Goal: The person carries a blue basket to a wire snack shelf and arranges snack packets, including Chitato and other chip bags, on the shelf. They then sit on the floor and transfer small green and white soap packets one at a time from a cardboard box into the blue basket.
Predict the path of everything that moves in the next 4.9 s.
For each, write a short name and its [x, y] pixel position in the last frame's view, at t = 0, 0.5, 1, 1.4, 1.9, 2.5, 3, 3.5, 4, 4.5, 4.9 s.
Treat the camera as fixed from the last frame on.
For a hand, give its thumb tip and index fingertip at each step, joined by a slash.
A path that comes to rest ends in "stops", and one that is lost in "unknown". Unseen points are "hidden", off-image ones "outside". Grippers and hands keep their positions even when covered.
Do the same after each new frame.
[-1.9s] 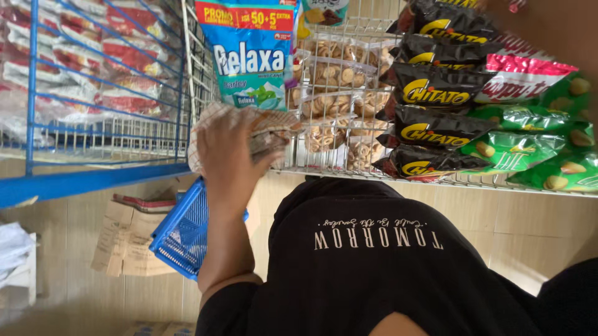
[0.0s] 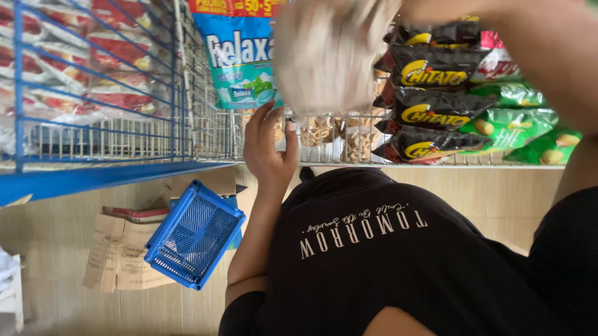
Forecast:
checkered cloth: [329, 54] [398, 77] [519, 118] [374, 204] [401, 223] [378, 279] outside outside outside outside outside
left hand: [289, 125]/[280, 109] [283, 131]/[278, 117] [280, 128]/[273, 116] [224, 209]/[212, 187] [368, 225]/[362, 216] [408, 274]/[365, 270] outside outside outside outside outside

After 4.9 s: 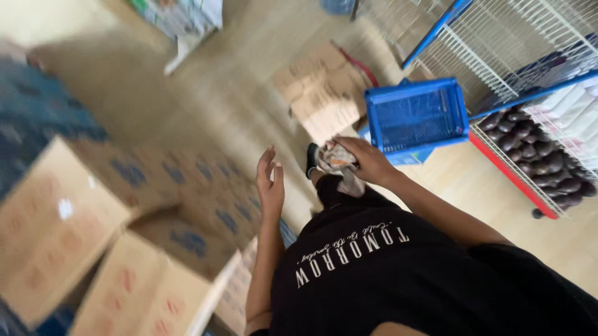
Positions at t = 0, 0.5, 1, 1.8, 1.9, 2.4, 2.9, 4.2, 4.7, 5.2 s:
checkered cloth: [338, 161] [280, 65] [250, 15] outside outside outside [301, 4] [426, 87] [435, 141] [453, 106]
left hand: [279, 166]/[271, 150] [226, 76]/[218, 61] [210, 33]/[207, 17] outside outside outside outside [432, 128]/[449, 135] [400, 132]/[421, 117] [448, 102]/[451, 97]
right hand: [348, 168]/[336, 138] [293, 79]/[276, 46] [260, 28]/[252, 1] [286, 14]/outside outside outside [290, 22]/[306, 37] [398, 96]/[411, 119] [422, 150]/[442, 158] [405, 157]/[413, 173]

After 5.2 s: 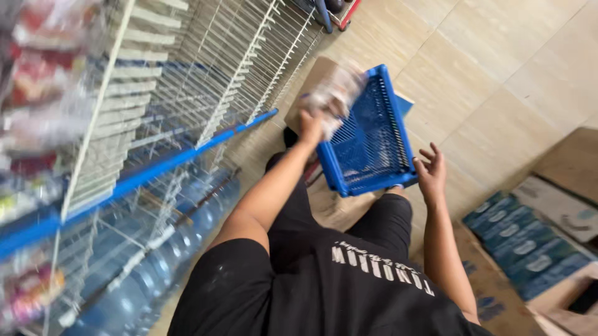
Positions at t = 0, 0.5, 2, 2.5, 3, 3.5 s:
checkered cloth: [332, 96] [245, 69] stops
blue plastic basket: [366, 135] [359, 133] [360, 134] [359, 129] [389, 122] [452, 160]
left hand: [327, 105]/[317, 94] [342, 132]/[319, 105] [366, 119]/[367, 92] [334, 114]/[310, 95] [325, 101]/[312, 85] [342, 108]/[337, 91]
right hand: [413, 155]/[432, 136] [382, 136]/[409, 116] [391, 120]/[405, 104] [385, 136]/[392, 125] [416, 149]/[422, 144] [466, 155]/[467, 151]

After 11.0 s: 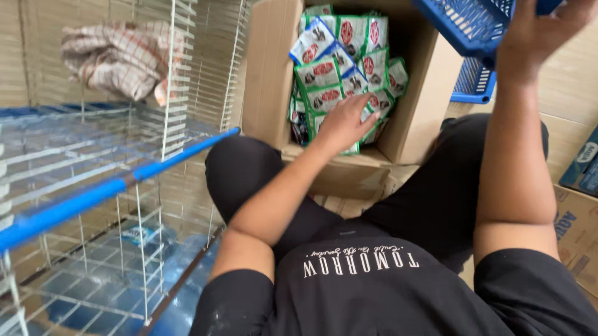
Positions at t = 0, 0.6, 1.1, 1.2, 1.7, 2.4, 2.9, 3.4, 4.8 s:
blue plastic basket: hidden outside outside outside outside outside outside outside [294, 23]
left hand: [379, 119]/[372, 96] [379, 115]/[370, 92] [368, 96]/[344, 61] [363, 88]/[335, 51] [357, 75]/[328, 38] [343, 65]/[323, 21] [351, 77]/[334, 36] [351, 72]/[332, 31] [320, 115]/[307, 83]

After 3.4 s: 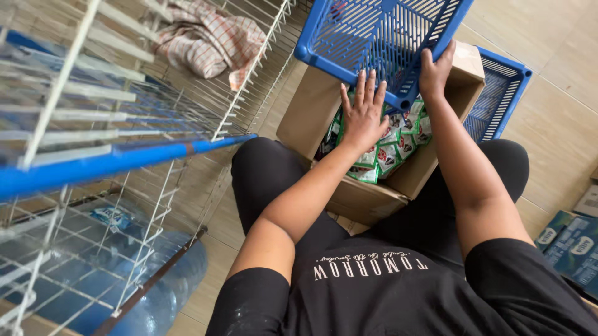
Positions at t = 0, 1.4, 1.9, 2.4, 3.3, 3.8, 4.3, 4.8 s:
blue plastic basket: [385, 33] [374, 73] [367, 91] [363, 90] [321, 131] stops
blue and white sachet strip: [371, 96] [371, 96] [371, 96] [371, 96] [371, 96] [389, 115] [389, 133] [389, 156]
left hand: [386, 117]/[382, 80] [345, 147]/[344, 116] [348, 156]/[341, 130] [359, 166]/[351, 133] [331, 158]/[328, 136] [345, 160]/[333, 134] [369, 160]/[351, 127] [384, 188]/[358, 134]
right hand: [425, 42]/[450, 22] [383, 90]/[431, 51] [388, 84]/[408, 62] [388, 85]/[407, 59] unknown

